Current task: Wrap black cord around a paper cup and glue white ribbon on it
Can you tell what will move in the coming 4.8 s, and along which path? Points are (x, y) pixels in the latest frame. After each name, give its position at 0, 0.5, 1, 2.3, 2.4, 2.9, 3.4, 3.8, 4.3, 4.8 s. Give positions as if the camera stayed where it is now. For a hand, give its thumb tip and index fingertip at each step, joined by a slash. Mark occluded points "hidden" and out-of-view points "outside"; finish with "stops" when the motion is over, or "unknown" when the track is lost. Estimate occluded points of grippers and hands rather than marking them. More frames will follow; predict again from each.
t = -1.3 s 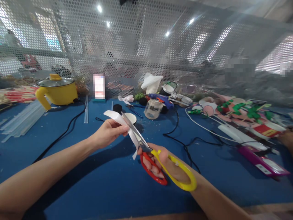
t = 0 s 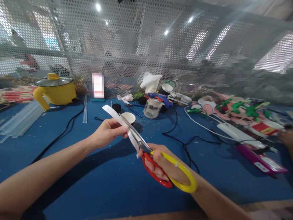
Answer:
white ribbon: (119, 119) (121, 120) (121, 121) (124, 121) (124, 121) (125, 125) (124, 126) (124, 128) (125, 129) (127, 131)
left hand: (130, 129)/(129, 129) (127, 126)/(130, 122) (123, 121)/(124, 120) (128, 127)/(129, 126) (128, 128)/(129, 127) (129, 128)/(129, 128) (124, 122)/(129, 116) (122, 121)/(123, 118) (124, 119)/(121, 121) (126, 118)/(124, 119)
right hand: (156, 149)/(141, 156) (153, 149)/(142, 156) (154, 151)/(143, 156) (162, 156)/(139, 153) (160, 155)/(139, 154) (152, 147)/(141, 156) (149, 150)/(141, 157) (151, 152)/(142, 158) (157, 156)/(138, 155) (162, 157)/(137, 153)

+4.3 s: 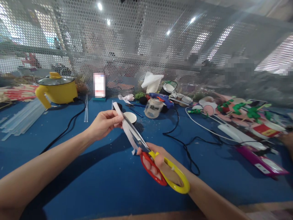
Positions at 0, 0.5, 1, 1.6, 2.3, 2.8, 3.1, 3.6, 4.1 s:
white ribbon: (126, 128) (128, 130) (129, 130) (131, 132) (130, 135) (131, 132) (132, 132) (131, 134) (132, 137)
left hand: (125, 118)/(122, 120) (127, 117)/(125, 118) (128, 120)/(127, 121) (129, 122)/(128, 122) (126, 115)/(127, 118) (127, 119)/(126, 121) (127, 119)/(127, 121) (128, 120)/(127, 120) (129, 122)/(128, 123)
right hand: (158, 155)/(138, 154) (163, 156)/(138, 152) (158, 150)/(137, 152) (151, 147)/(141, 154) (148, 150)/(140, 155) (159, 154)/(138, 152) (154, 145)/(138, 152) (151, 147)/(140, 154) (150, 143)/(140, 152)

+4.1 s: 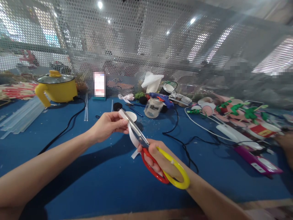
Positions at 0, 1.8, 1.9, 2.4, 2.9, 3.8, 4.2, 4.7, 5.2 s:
red and yellow scissors: (149, 150) (153, 138) (153, 138) (156, 150) stops
white ribbon: (133, 136) (99, 119) (99, 119) (131, 129) (125, 142) (130, 141) stops
black cord-wrapped paper cup: (132, 118) (132, 118) (132, 118) (132, 118) (132, 118) (129, 119) (129, 119) (126, 120) (125, 120)
blue hot glue gun: (163, 98) (163, 98) (163, 98) (163, 98) (163, 98) (163, 98) (164, 95) (169, 92) (160, 122)
left hand: (130, 121)/(129, 122) (98, 99)/(99, 104) (99, 98)/(100, 101) (119, 110)/(119, 110) (110, 124)/(110, 119) (129, 123)/(127, 113) (128, 124)/(124, 117) (124, 116)/(123, 115) (124, 117)/(121, 118)
right hand: (151, 142)/(140, 151) (153, 140)/(156, 137) (150, 138)/(151, 134) (126, 138)/(126, 143) (138, 132)/(135, 127) (167, 92)/(173, 98) (161, 96)/(163, 100) (164, 101)/(163, 100) (152, 130)/(152, 136)

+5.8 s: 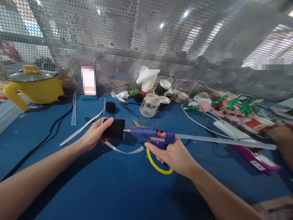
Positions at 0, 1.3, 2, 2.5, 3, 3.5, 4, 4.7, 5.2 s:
white ribbon: (124, 152) (124, 152) (124, 152) (124, 152) (124, 152) (124, 152) (124, 152) (124, 152) (108, 142)
black cord-wrapped paper cup: (115, 129) (116, 129) (117, 131) (117, 129) (117, 130) (120, 132) (122, 124) (121, 127) (121, 127)
blue hot glue gun: (155, 136) (156, 134) (158, 130) (157, 134) (158, 130) (160, 124) (163, 116) (162, 91) (159, 95)
left hand: (115, 118)/(112, 126) (115, 119)/(114, 126) (116, 121)/(116, 124) (114, 117)/(116, 126) (115, 120)/(115, 126) (118, 124)/(118, 123) (123, 133)/(120, 119) (118, 131)/(111, 109) (130, 156)/(128, 152)
right hand: (146, 144)/(154, 152) (146, 142)/(156, 151) (147, 139)/(159, 152) (146, 143)/(156, 152) (148, 138)/(158, 152) (151, 132)/(153, 141) (157, 120)/(159, 125) (161, 94)/(161, 100) (163, 94)/(164, 100)

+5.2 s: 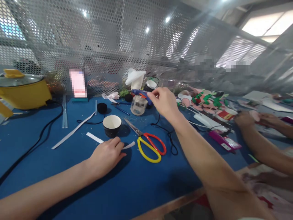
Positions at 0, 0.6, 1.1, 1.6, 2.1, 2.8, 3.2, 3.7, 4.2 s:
white ribbon: (102, 141) (119, 139) (113, 131) (113, 130) (113, 129) (115, 141) (116, 145) (116, 148) (116, 151)
black cord-wrapped paper cup: (112, 126) (112, 126) (112, 126) (113, 126) (112, 127) (117, 151) (118, 158) (118, 164) (119, 168)
left hand: (123, 152)/(121, 149) (113, 140)/(112, 144) (106, 133)/(104, 136) (107, 131)/(109, 124) (104, 128)/(106, 128) (109, 143)/(104, 146) (109, 146)/(108, 147) (111, 150)/(109, 150) (115, 153)/(110, 154)
right hand: (148, 94)/(149, 99) (125, 137)/(123, 140) (119, 131)/(122, 132) (119, 129)/(122, 130) (119, 128)/(120, 126) (124, 142)/(120, 134) (128, 148)/(120, 137) (120, 145)/(127, 148) (114, 151)/(124, 153)

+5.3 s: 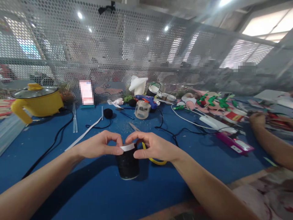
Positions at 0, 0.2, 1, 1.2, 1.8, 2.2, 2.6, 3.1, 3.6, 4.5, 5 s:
white ribbon: (127, 147) (127, 142) (128, 138) (129, 139) (130, 139) (129, 141) (129, 146) (126, 148) (126, 150) (120, 153) (115, 151)
black cord-wrapped paper cup: (128, 163) (130, 155) (131, 146) (131, 144) (131, 145) (131, 145) (132, 154) (132, 157) (131, 159) (125, 140) (121, 135)
left hand: (125, 153)/(119, 153) (123, 147)/(119, 149) (126, 142)/(122, 144) (126, 141)/(122, 144) (127, 142)/(123, 145) (127, 143)/(123, 146) (127, 148)/(124, 150) (129, 153)/(127, 147) (130, 153)/(126, 150) (129, 140)/(122, 127) (127, 135)/(125, 133)
right hand: (133, 156)/(127, 145) (137, 136)/(136, 133) (135, 138)/(137, 139) (135, 137)/(136, 138) (136, 137)/(137, 140) (136, 138)/(136, 138) (132, 144)/(136, 146) (131, 149)/(136, 151) (129, 150)/(134, 154) (131, 136)/(134, 140) (133, 129)/(135, 125)

